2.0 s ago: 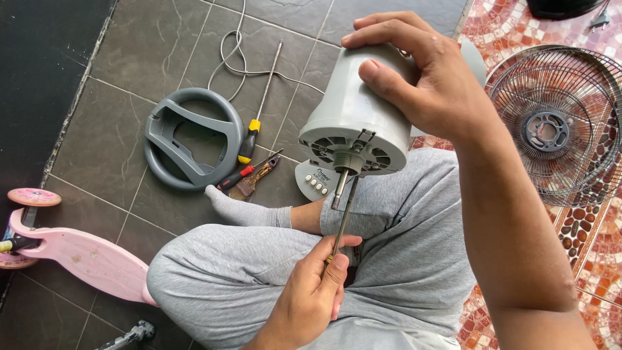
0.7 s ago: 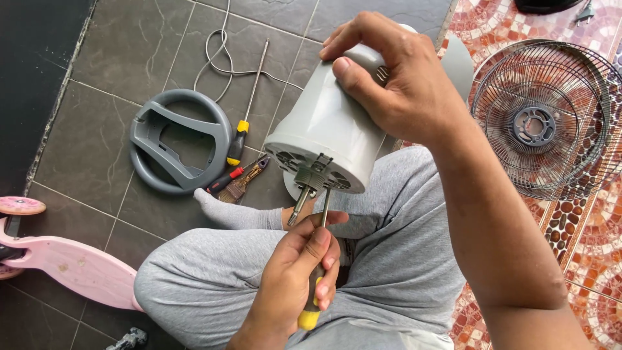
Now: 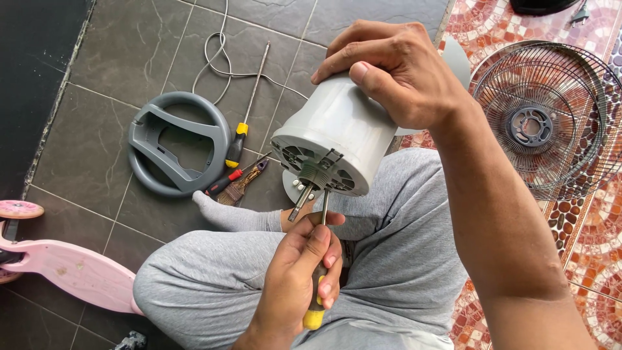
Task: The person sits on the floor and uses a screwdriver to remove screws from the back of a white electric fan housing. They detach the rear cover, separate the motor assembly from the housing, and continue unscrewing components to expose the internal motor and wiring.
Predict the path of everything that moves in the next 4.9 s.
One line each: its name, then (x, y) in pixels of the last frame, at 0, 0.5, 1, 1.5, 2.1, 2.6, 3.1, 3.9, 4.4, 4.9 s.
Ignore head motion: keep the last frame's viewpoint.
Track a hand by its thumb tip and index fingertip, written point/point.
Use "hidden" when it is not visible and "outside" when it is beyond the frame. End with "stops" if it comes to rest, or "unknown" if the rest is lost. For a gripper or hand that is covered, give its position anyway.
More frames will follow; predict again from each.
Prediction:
white electric fan motor housing: (339, 128) (336, 116) (335, 110) (337, 121) (335, 119) (345, 112) (331, 100) (336, 98) (331, 101) (331, 98)
long screwdriver with dark and yellow handle: (321, 255) (318, 268) (318, 263) (316, 262) (325, 256) (325, 268) (364, 246) (391, 211) (392, 205) (388, 213)
left hand: (322, 228)/(342, 223) (323, 275)/(343, 264) (319, 262)/(342, 257) (316, 257)/(336, 256) (325, 249)/(341, 247) (329, 270)/(344, 275) (379, 263)/(362, 221) (336, 221)/(266, 97) (337, 186)/(284, 109) (341, 183)/(285, 109)
right hand: (358, 79)/(328, 79) (365, 39)/(337, 42) (369, 65)/(354, 26) (334, 79)/(324, 76) (345, 71)/(327, 66) (376, 41)/(353, 35) (367, 240)/(351, 238) (375, 204)/(372, 197) (376, 201)/(375, 195) (372, 211)/(377, 207)

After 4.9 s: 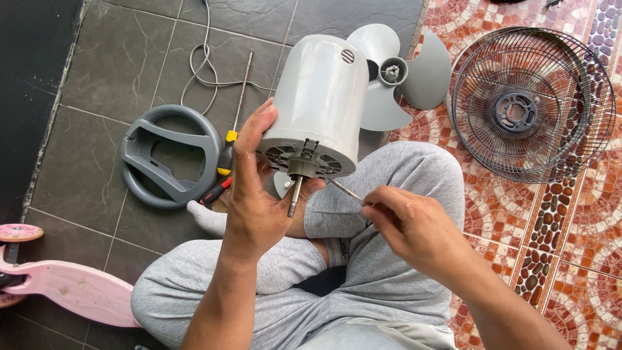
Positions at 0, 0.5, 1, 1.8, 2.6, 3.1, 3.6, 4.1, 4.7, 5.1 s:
white electric fan motor housing: (315, 105) (319, 103) (322, 101) (322, 101) (328, 97) (327, 96) (331, 101) (319, 103) (304, 94) (303, 94)
long screwdriver with dark and yellow handle: (381, 213) (385, 228) (387, 236) (374, 235) (392, 217) (399, 215) (410, 180) (403, 201) (355, 235) (381, 207)
left hand: (329, 187)/(269, 119) (333, 184)/(272, 116) (316, 188)/(232, 126) (379, 246)/(377, 250) (328, 120)/(297, 64) (331, 116)/(292, 61) (324, 125)/(297, 71) (316, 131)/(281, 76) (306, 123)/(259, 75) (295, 122)/(258, 76)
right hand: (364, 212)/(370, 208) (365, 198)/(347, 212) (381, 201)/(349, 220) (377, 262)/(375, 213) (398, 235)/(383, 201) (404, 232)/(387, 199) (425, 196)/(399, 175) (414, 218)/(387, 190) (356, 252)/(357, 211) (384, 223)/(369, 193)

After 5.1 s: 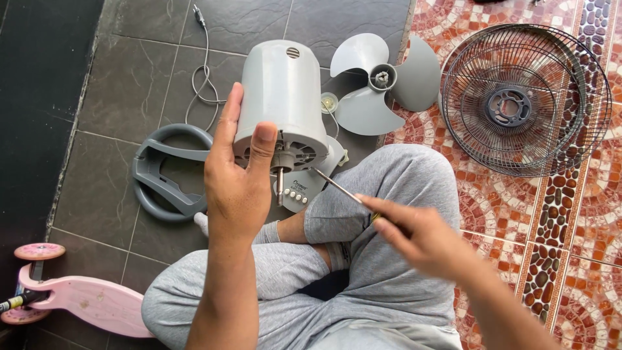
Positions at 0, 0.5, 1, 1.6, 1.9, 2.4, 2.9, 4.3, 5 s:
white electric fan motor housing: (281, 105) (271, 103) (270, 99) (288, 88) (285, 87) (290, 89) (304, 97) (309, 83) (319, 89)
long screwdriver with dark and yellow handle: (369, 209) (354, 212) (300, 226) (279, 200) (278, 224) (348, 149) (347, 156) (226, 226) (304, 79)
left hand: (265, 131)/(236, 92) (264, 126)/(230, 90) (263, 125)/(224, 89) (273, 149)/(251, 107) (269, 158)/(248, 118) (280, 157)/(266, 152) (287, 160)/(271, 155) (258, 219)/(250, 222) (301, 117)/(295, 76)
right hand: (372, 224)/(357, 196) (358, 229)/(347, 195) (288, 245)/(305, 202) (262, 210)/(257, 205) (261, 231)/(260, 226) (308, 158)/(322, 146) (306, 165)/(329, 158) (338, 174)/(335, 146) (319, 157)/(333, 151)

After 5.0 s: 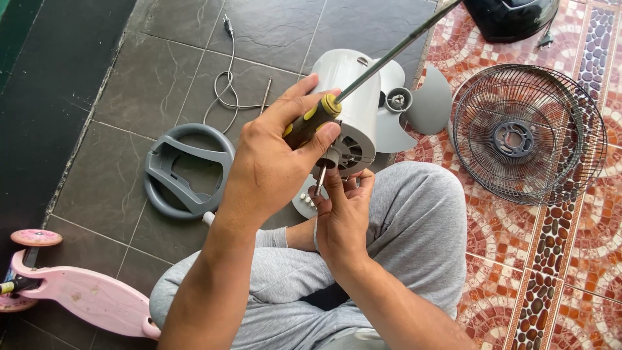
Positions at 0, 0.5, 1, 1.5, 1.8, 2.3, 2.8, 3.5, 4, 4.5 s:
white electric fan motor housing: (342, 109) (344, 129) (349, 133) (358, 126) (358, 129) (352, 125) (354, 129) (351, 130) (348, 131) (337, 142)
long screwdriver with dark and yellow handle: (342, 96) (280, 133) (271, 197) (326, 262) (328, 259) (331, 259) (328, 273) (340, 274) (338, 273) (331, 256)
left hand: (336, 129)/(333, 94) (314, 159)/(304, 126) (288, 221)/(280, 199) (322, 286)/(320, 259) (325, 280)/(324, 252) (332, 282)/(322, 251) (325, 298)/(320, 266) (335, 302)/(333, 262) (334, 300)/(331, 259) (327, 283)/(325, 241)
right hand: (336, 169)/(347, 166) (336, 191)/(351, 173) (367, 200)/(373, 178) (420, 93)/(403, 78) (426, 80)/(382, 54) (392, 77)/(372, 62) (402, 79)/(377, 66) (401, 82)/(377, 70) (396, 84)/(374, 71) (382, 92)/(363, 83)

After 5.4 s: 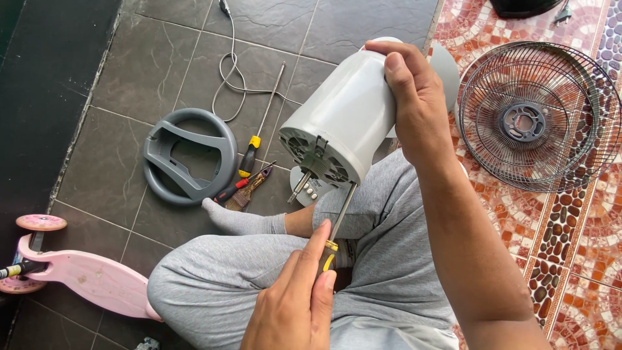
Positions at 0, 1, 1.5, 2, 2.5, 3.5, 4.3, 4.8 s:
white electric fan motor housing: (342, 119) (350, 132) (345, 122) (343, 118) (358, 155) (320, 121) stops
long screwdriver with dark and yellow handle: (332, 240) (317, 248) (284, 223) (267, 259) (324, 265) (310, 270) (306, 261) (306, 264)
left hand: (328, 275)/(320, 223) (302, 291)/(321, 241) (265, 247)/(294, 205) (248, 306)/(275, 248) (321, 293)/(330, 252) (312, 287)/(305, 244) (309, 276)/(301, 235) (309, 279)/(300, 237)
right hand: (394, 60)/(371, 52) (390, 87)/(372, 70) (390, 81)/(374, 64) (397, 72)/(376, 56) (440, 161)/(443, 134) (310, 96)/(319, 72) (316, 95)/(327, 73) (315, 96)/(328, 76)

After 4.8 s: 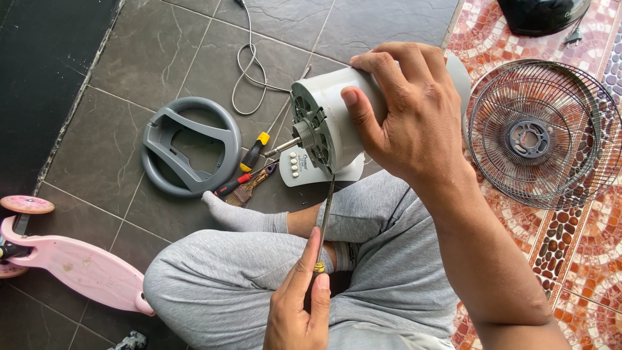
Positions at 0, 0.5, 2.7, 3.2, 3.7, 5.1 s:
long screwdriver with dark and yellow handle: (320, 261) (314, 265) (308, 259) stops
left hand: (322, 276)/(315, 233) (317, 281)/(309, 237) (313, 277)/(301, 229) stops
right hand: (349, 89)/(362, 68) (332, 147)/(351, 61) (353, 164)/(354, 87) unknown

